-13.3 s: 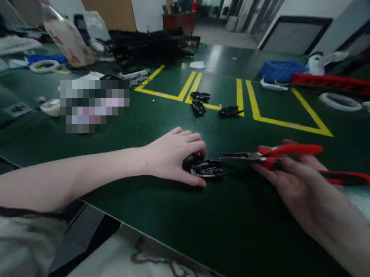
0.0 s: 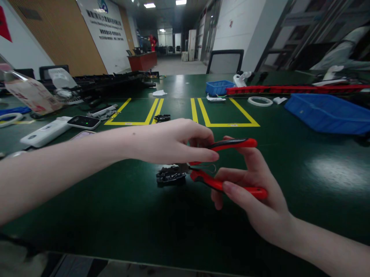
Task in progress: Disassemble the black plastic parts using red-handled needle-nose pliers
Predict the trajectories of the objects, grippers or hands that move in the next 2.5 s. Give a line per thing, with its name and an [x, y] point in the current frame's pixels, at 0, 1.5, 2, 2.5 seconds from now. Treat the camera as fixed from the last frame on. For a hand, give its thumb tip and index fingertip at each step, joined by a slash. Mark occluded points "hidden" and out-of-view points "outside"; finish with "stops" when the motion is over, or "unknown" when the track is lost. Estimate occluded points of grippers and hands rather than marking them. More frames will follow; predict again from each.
red-handled needle-nose pliers: [199, 165] [201, 177] [197, 173] [201, 165]
left hand: [218, 155]/[209, 160] [216, 172]/[219, 189] [215, 164]/[219, 178] [166, 170]/[171, 153]
right hand: [223, 178]/[222, 143] [215, 229]/[234, 159] [209, 211]/[235, 145] [215, 190]/[224, 139]

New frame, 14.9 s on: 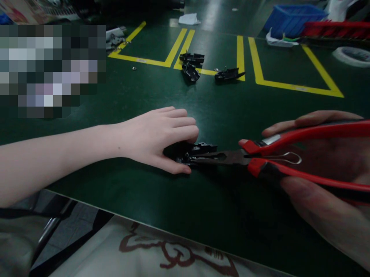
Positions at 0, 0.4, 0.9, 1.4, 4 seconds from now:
red-handled needle-nose pliers: [259, 158] [258, 156] [258, 152] [260, 155] [269, 125]
black plastic part: [191, 152] [193, 153] [193, 153] [193, 151] [200, 157]
left hand: [191, 171]/[186, 147] [192, 168]/[190, 146] [191, 170]/[189, 146] [193, 168]/[188, 146] [186, 180]/[187, 156]
right hand: [278, 174]/[306, 123] [274, 167]/[298, 120] [276, 156]/[290, 121] [279, 169]/[305, 120] [264, 155]/[368, 52]

